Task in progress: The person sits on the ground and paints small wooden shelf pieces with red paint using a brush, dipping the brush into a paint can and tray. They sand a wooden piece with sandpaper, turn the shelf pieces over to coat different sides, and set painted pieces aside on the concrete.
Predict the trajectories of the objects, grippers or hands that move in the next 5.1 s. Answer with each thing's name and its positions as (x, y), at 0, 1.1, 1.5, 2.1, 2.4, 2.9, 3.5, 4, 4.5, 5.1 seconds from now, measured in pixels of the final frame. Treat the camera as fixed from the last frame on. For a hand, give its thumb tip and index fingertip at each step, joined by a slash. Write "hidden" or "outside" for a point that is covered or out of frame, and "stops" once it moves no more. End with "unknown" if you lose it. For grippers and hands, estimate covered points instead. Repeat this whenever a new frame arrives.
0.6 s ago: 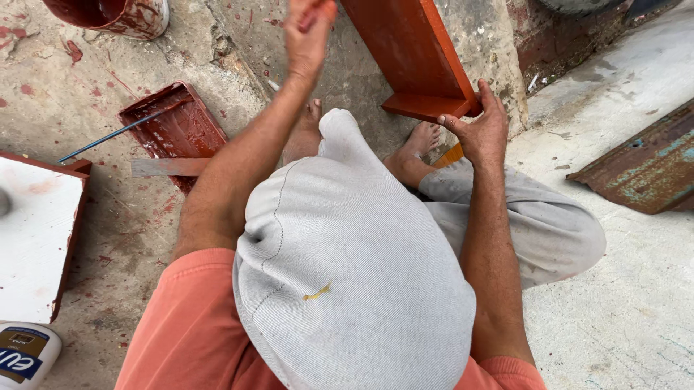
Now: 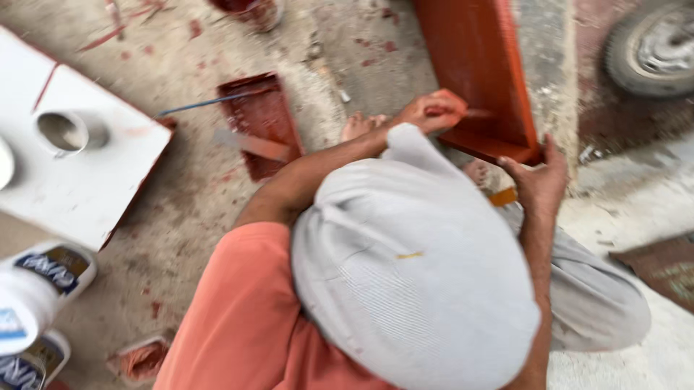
small red wooden shelf with wood-grain top: (477, 65) (458, 2) (458, 2) (458, 2) (458, 2) (458, 2) (476, 69) (462, 41) (425, 50) (413, 46)
red-stained flat paintbrush: (458, 112) (295, 95) (236, 143) (237, 150) (235, 156) hidden hidden hidden hidden hidden
left hand: (468, 111)/(475, 104) (275, 99)/(277, 87) (215, 142)/(217, 132) (217, 150)/(212, 141) (211, 166)/(208, 155) (253, 153)/(249, 146) (290, 126)/(284, 120) (458, 45)/(443, 48) (441, 9)/(413, 14) (406, 22)/(393, 8)
right hand: (496, 156)/(549, 128) (522, 92)/(544, 68) (520, 83)/(540, 61) (530, 92)/(553, 71) (528, 96)/(547, 75) (561, 101)/(565, 92) (553, 124)/(534, 124) (524, 131)/(505, 128) (470, 147)/(482, 142) (453, 129)/(471, 126)

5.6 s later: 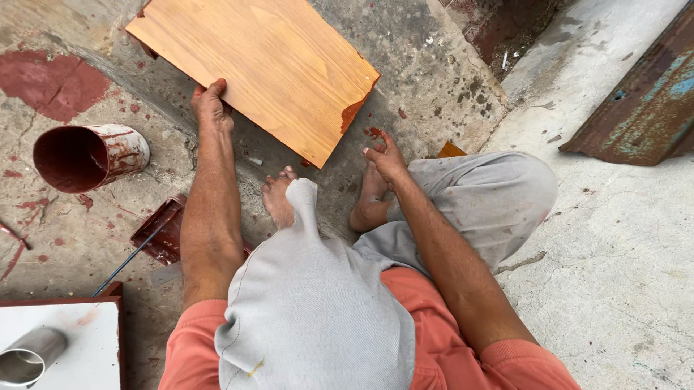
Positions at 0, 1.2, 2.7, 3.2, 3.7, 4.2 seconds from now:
small red wooden shelf with wood-grain top: (258, 67) (249, 88) stops
left hand: (224, 49)/(207, 38) (163, 267)/(170, 239) (294, 174)/(289, 160) (244, 316)/(220, 302) (216, 342)/(210, 334) (229, 257)/(240, 242)
right hand: (349, 139)/(375, 111) (322, 175)/(327, 143) (340, 95)/(325, 61) (537, 57)/(559, 4) unknown

